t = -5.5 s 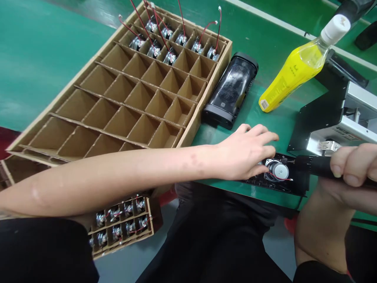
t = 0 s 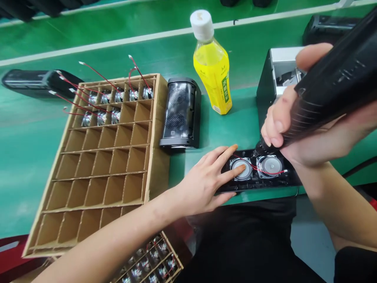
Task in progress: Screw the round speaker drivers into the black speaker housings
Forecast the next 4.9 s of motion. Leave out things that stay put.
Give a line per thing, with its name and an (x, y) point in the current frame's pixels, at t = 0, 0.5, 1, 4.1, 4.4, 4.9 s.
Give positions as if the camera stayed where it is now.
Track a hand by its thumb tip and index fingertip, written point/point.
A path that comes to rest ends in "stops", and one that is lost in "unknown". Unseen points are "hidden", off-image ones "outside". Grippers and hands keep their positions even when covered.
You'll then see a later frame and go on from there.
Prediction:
black electric screwdriver: hidden (302, 98) (294, 98) hidden (256, 119) (253, 121)

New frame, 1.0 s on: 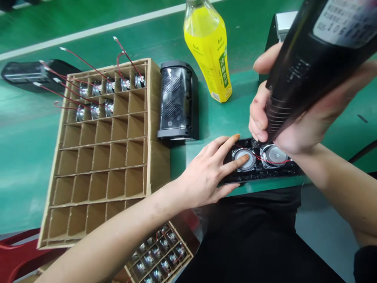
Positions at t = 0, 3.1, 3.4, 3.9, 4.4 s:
black electric screwdriver: (309, 67) hidden (262, 96) (258, 100) hidden
left hand: (238, 183)/(246, 157) (232, 187)/(253, 161) (232, 188)/(252, 161) unknown

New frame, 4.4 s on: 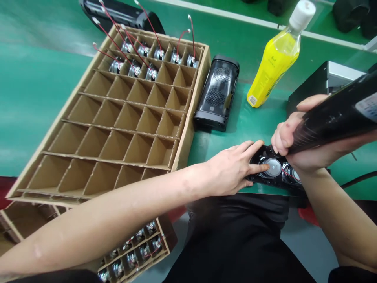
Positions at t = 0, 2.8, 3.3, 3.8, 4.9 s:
black electric screwdriver: hidden (318, 160) (345, 150) stops
black speaker housing: (278, 171) outside stops
black speaker housing: (121, 16) hidden hidden (110, 121) hidden

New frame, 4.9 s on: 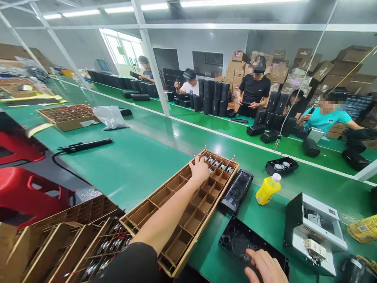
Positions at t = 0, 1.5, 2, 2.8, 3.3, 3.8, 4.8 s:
round speaker driver with red wire: hidden (201, 168) (204, 178) (212, 204) (217, 209) (234, 229) (240, 248)
left hand: (215, 165)/(211, 159) (201, 167)/(200, 167) unknown

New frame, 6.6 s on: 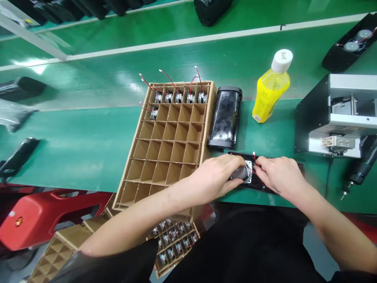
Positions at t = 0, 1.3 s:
round speaker driver with red wire: (242, 171) (251, 170)
left hand: (241, 180)/(244, 168) (252, 177)/(251, 172)
right hand: (254, 167)/(263, 163) (276, 173)/(277, 175)

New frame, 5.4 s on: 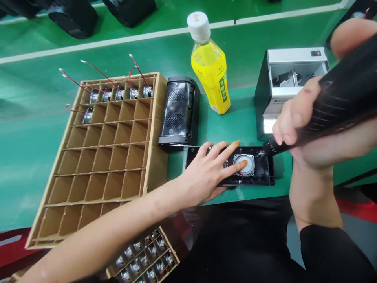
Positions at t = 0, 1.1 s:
black electric screwdriver: (336, 98) (304, 99)

